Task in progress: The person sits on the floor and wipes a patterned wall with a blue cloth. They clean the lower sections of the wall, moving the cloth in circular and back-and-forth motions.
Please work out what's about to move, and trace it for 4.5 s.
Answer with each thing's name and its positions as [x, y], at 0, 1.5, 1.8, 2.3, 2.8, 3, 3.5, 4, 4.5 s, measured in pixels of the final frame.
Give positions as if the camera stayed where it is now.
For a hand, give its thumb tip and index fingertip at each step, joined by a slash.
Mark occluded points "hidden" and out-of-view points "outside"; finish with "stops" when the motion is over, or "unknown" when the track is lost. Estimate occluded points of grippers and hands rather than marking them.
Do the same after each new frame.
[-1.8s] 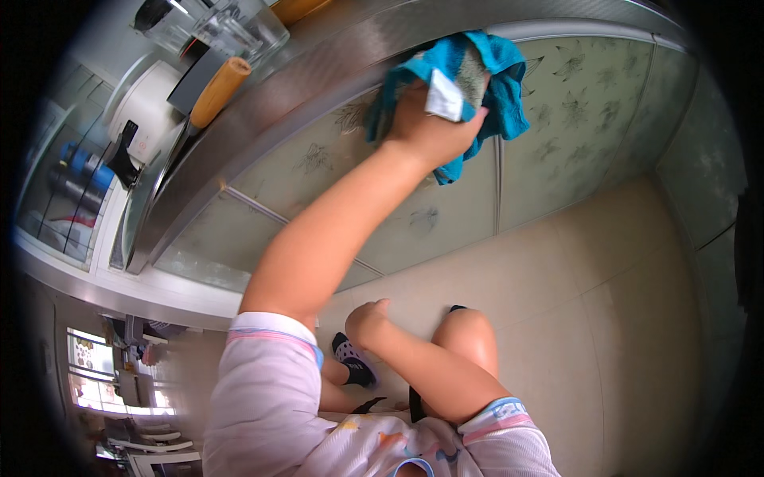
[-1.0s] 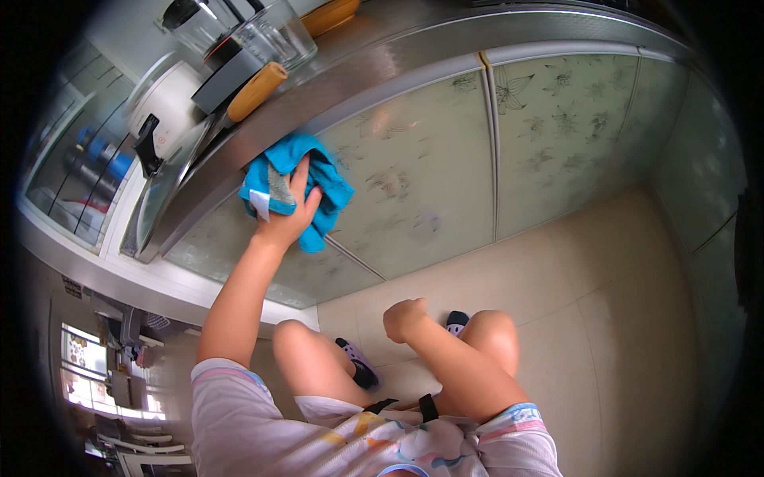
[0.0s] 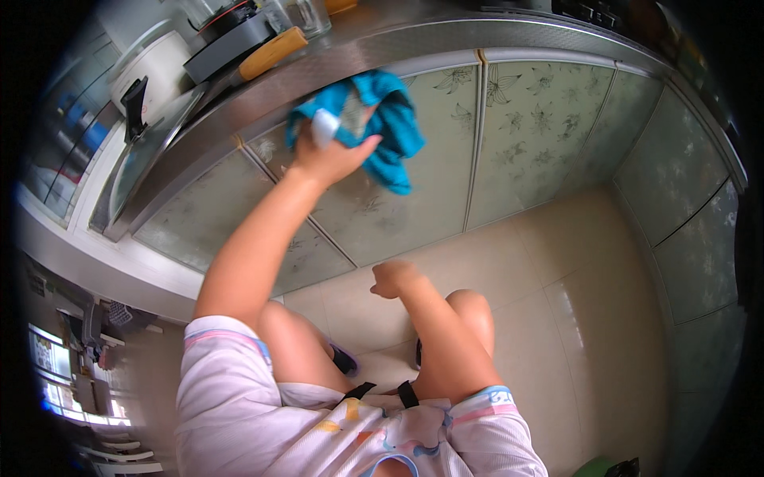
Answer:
blue and grey cloth: [361, 122] [425, 108] [286, 161] [404, 137] [400, 120] [326, 161] [436, 168] [391, 187] [341, 219]
left hand: [379, 137]/[381, 100] [354, 331]/[361, 306] [369, 316]/[375, 296] [355, 317]/[360, 295] [336, 326]/[340, 304] [341, 326]/[345, 304] [343, 322]/[349, 299] [347, 324]/[351, 304] [356, 323]/[360, 304]
right hand: [375, 290]/[381, 282] [384, 112]/[417, 85] [259, 181]/[242, 157] [386, 142]/[395, 116] [378, 121]/[396, 100] [291, 186]/[304, 155] [405, 169]/[417, 152] [357, 195]/[371, 180] [328, 227]/[324, 220]

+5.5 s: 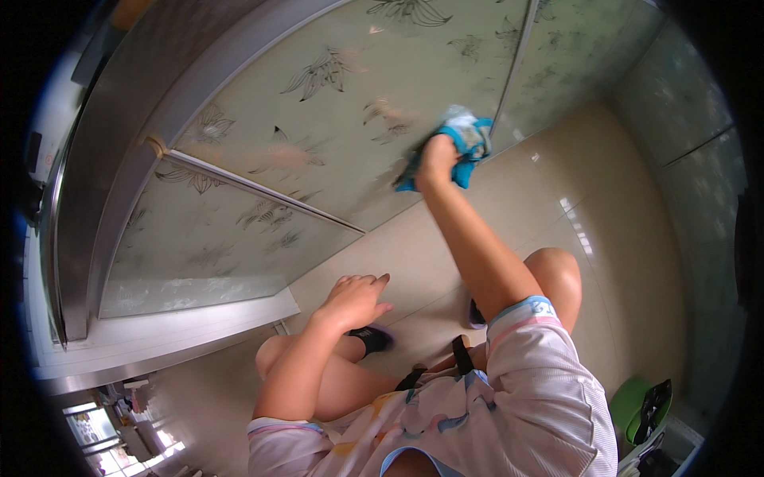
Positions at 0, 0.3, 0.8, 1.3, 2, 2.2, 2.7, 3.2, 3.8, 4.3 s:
blue and grey cloth: [454, 145] [386, 177] [385, 213] [481, 114] [360, 233] [373, 235] [453, 185] [353, 221] [357, 230] [384, 185]
left hand: [388, 305]/[387, 276] [394, 311]/[389, 292] [383, 318]/[381, 290] [397, 315]/[398, 285] [395, 318]/[394, 288] [400, 317]/[399, 287] [394, 313]/[391, 283] [391, 326]/[391, 301] [379, 332]/[377, 317] [390, 314]/[388, 288]
right hand: [440, 134]/[447, 133] [345, 185]/[356, 166] [406, 187]/[388, 181] [447, 118]/[449, 114] [376, 217]/[358, 218] [378, 215]/[361, 214] [446, 178]/[432, 176] [327, 218]/[315, 220] [315, 253]/[327, 229] [364, 186]/[372, 174]

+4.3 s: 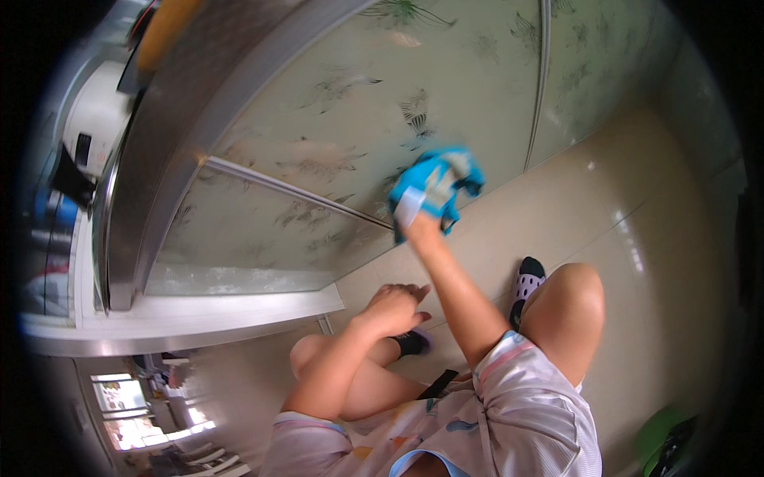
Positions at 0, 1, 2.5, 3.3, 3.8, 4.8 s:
blue and grey cloth: [434, 187] [472, 88] outside [634, 25] [569, 50] [553, 129]
left hand: [430, 315]/[432, 289] [380, 236]/[372, 224] [578, 298]/[585, 271] [580, 322]/[603, 291] [555, 325]/[580, 294] [542, 309]/[546, 280]
right hand: [415, 188]/[424, 176] [442, 125]/[430, 82] [537, 5]/outside [617, 18]/[609, 10] [519, 47]/[539, 27] [560, 97]/[555, 101]

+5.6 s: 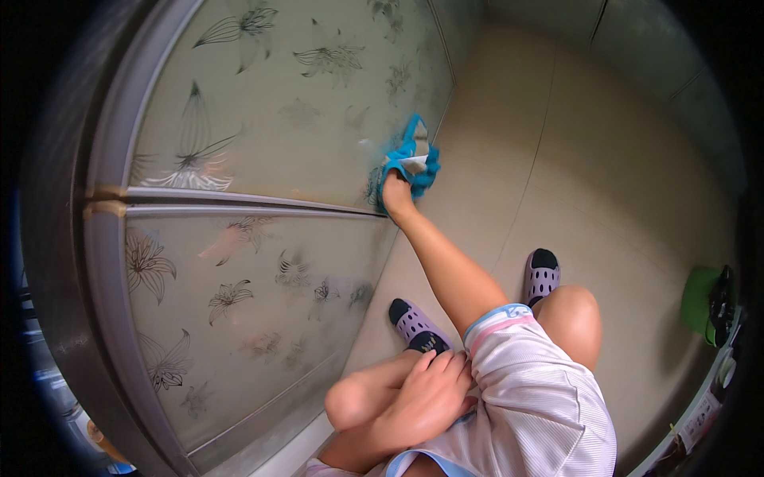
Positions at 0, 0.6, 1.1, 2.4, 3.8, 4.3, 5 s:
blue and grey cloth: [411, 161] [323, 52] [476, 126] [435, 146] [445, 54] [449, 52] [459, 109]
left hand: [472, 399]/[470, 374] [479, 375]/[475, 357] [493, 397]/[505, 365] [457, 386]/[480, 361] [467, 380]/[477, 350] [476, 381]/[490, 349] [452, 371]/[469, 344]
right hand: [392, 161]/[392, 157] [262, 129]/[260, 61] [455, 110]/[460, 107] [421, 138]/[427, 138] [427, 44]/[429, 44] [427, 40]/[430, 42] [444, 96]/[446, 100]

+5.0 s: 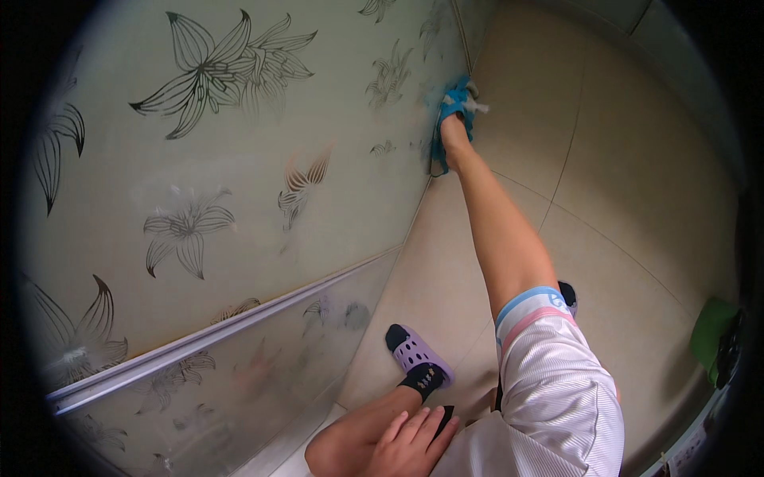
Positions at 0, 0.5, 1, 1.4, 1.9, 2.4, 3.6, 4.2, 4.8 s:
blue and grey cloth: [456, 113] [395, 258] [427, 182] [377, 311] [409, 256] [405, 251] [335, 283] [381, 261] [412, 245]
left hand: [435, 447]/[455, 419] [464, 455]/[485, 430] [446, 456]/[465, 432] [452, 466]/[471, 444] [447, 470]/[463, 448] [445, 466]/[460, 444] [456, 461]/[471, 439] stops
right hand: [438, 97]/[440, 100] [382, 275]/[378, 284] [410, 194]/[407, 190] [365, 311]/[356, 321] [401, 257]/[403, 250] [393, 264]/[391, 258] [323, 321]/[322, 312] [369, 288]/[372, 282] [408, 248]/[409, 248]

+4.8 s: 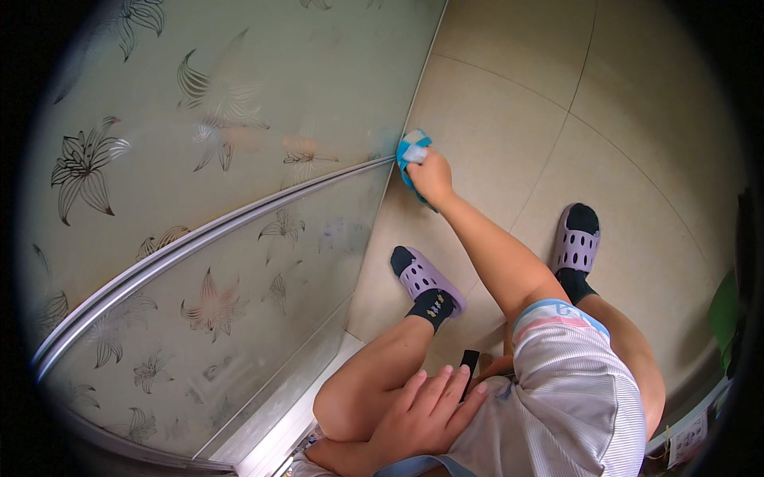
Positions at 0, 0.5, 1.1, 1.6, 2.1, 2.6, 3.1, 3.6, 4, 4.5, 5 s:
blue and grey cloth: [414, 157] [415, 153] [416, 150] [444, 58] [403, 186] [396, 174] [394, 175] [405, 171] [400, 187] [405, 167] [399, 193]
left hand: [455, 410]/[479, 386] [433, 394]/[451, 373] [440, 401]/[461, 375] [434, 397]/[451, 374] [438, 401]/[459, 378] unknown
right hand: [410, 161]/[412, 160] [410, 145]/[406, 141] [406, 149]/[406, 143] [444, 49]/[444, 49] [394, 180]/[395, 179] [378, 175]/[382, 176] [379, 171]/[383, 160] [397, 161]/[397, 159] [392, 195]/[392, 188] [398, 167]/[399, 164] [394, 189]/[399, 186]

